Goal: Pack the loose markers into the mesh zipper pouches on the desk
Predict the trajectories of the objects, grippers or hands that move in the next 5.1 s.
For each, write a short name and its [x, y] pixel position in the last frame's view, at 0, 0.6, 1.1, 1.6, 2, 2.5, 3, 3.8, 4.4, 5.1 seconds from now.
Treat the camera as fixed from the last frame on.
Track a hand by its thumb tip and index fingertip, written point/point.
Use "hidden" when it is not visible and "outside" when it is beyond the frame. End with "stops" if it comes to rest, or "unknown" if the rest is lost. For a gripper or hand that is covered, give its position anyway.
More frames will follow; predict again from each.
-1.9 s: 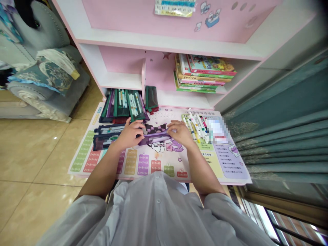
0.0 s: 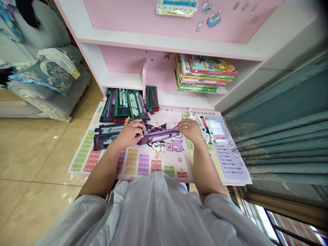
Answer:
purple mesh zipper pouch: [159, 137] [159, 136] [159, 135] [159, 135] [160, 134] [164, 133] [134, 129] [121, 127] [114, 127] [114, 127]
green mesh zipper pouch: [152, 96] [152, 96] [152, 96] [152, 96] [152, 96] [152, 96] [152, 96] [152, 96] [151, 97] [171, 118]
left hand: [142, 135]/[140, 139] [142, 135]/[140, 139] [142, 135]/[140, 139] [142, 135]/[140, 139] [142, 135]/[140, 138] [153, 136]/[152, 137] [118, 121]/[118, 125] [104, 121]/[104, 123] [142, 123]/[141, 123] [165, 129]/[164, 115]
right hand: [178, 127]/[177, 130] [181, 126]/[180, 129] [183, 126]/[181, 128] [185, 125]/[184, 127] [185, 125]/[185, 127] [184, 123]/[186, 126] [157, 122]/[156, 124] [140, 113]/[139, 114] [157, 108]/[151, 107] [184, 122]/[178, 120]

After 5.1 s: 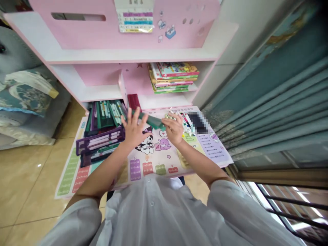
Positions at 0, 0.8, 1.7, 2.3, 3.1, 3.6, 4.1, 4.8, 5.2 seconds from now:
green mesh zipper pouch: [151, 121] [164, 135] [151, 137] [151, 138] [153, 136] stops
left hand: [149, 132]/[146, 120] [163, 138]/[167, 137] [169, 135]/[167, 133] [170, 132]/[170, 134] [165, 131]/[164, 136] [162, 132]/[161, 137] [159, 133]/[158, 137] [157, 133]/[155, 138] [154, 134]/[153, 138]
right hand: [165, 123]/[160, 122] [192, 118]/[189, 115] [171, 133]/[169, 133] [170, 134]/[169, 133] [171, 133]/[172, 133] stops

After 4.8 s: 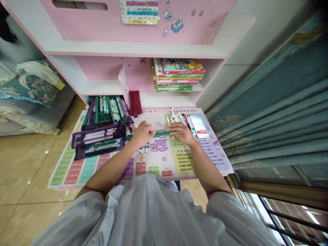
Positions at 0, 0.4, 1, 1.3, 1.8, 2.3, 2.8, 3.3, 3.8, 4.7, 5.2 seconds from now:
green mesh zipper pouch: [150, 135] [150, 135] [150, 136] [150, 136] [150, 136] [150, 136] [150, 135] [150, 135] [150, 136] [150, 136] [148, 148]
left hand: [153, 133]/[151, 138] [150, 133]/[148, 138] [146, 133]/[144, 138] [145, 133]/[142, 138] [142, 133]/[139, 138] [139, 134]/[136, 139] [137, 134]/[133, 140] [135, 134]/[130, 139] [133, 134]/[129, 139] [130, 134]/[126, 139] [143, 141]/[139, 143]

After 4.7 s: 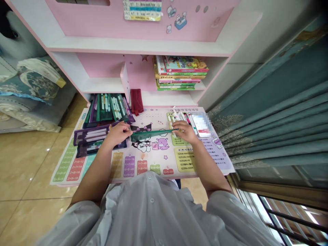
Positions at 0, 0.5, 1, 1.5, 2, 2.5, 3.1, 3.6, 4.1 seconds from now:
green mesh zipper pouch: [152, 134] [150, 146] [147, 139] stops
white marker: hidden hidden hidden hidden hidden [165, 125] [150, 136] hidden hidden
left hand: [131, 132]/[128, 137] [145, 140]/[141, 142] [146, 136]/[144, 143] [145, 136]/[144, 141] [146, 135]/[144, 142] [146, 135]/[145, 142] [144, 136]/[146, 141] stops
right hand: [172, 131]/[172, 130] [168, 130]/[167, 130] [155, 121]/[156, 116] [155, 126]/[157, 124] [169, 123]/[172, 126] [162, 126]/[163, 130] [148, 134]/[149, 137] [153, 128]/[153, 130] [172, 126]/[174, 126]

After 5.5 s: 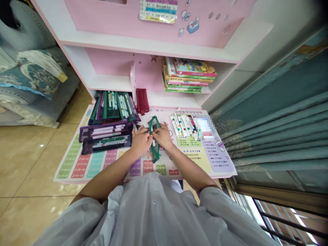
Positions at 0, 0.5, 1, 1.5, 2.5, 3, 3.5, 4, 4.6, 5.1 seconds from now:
yellow marker: [167, 138] [167, 138] [167, 138] [167, 138] [167, 138] [167, 137] [160, 133] [154, 140] stops
white marker with pink cap: hidden hidden [173, 126] [165, 129] [154, 137] hidden hidden hidden hidden hidden
right hand: [152, 132]/[153, 135] [168, 123]/[168, 124] [170, 126]/[171, 128] [165, 127]/[165, 130] [164, 126]/[163, 128] [164, 133]/[167, 134] [160, 129]/[161, 132] [153, 135]/[154, 137] [170, 125]/[172, 124] [170, 127]/[171, 128]

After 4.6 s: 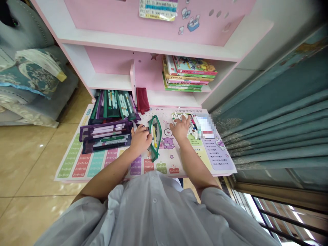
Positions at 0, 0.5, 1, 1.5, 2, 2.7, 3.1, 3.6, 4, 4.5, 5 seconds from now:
white marker with dark print: hidden [176, 123] [160, 132] [155, 138] hidden hidden hidden hidden hidden hidden hidden
white marker with green band: hidden hidden hidden hidden hidden [175, 124] [161, 130] [154, 138] stops
slim white marker: hidden hidden hidden hidden hidden hidden hidden hidden hidden [176, 123] [170, 123]
right hand: [170, 123]/[172, 123] [171, 126]/[172, 126] [160, 130]/[161, 132] [153, 133]/[155, 136] [171, 123]/[172, 123] [171, 126]/[172, 127] [161, 127]/[161, 131] [153, 133]/[155, 136] [166, 123]/[167, 123] [175, 124]/[178, 123] [167, 125]/[168, 128]

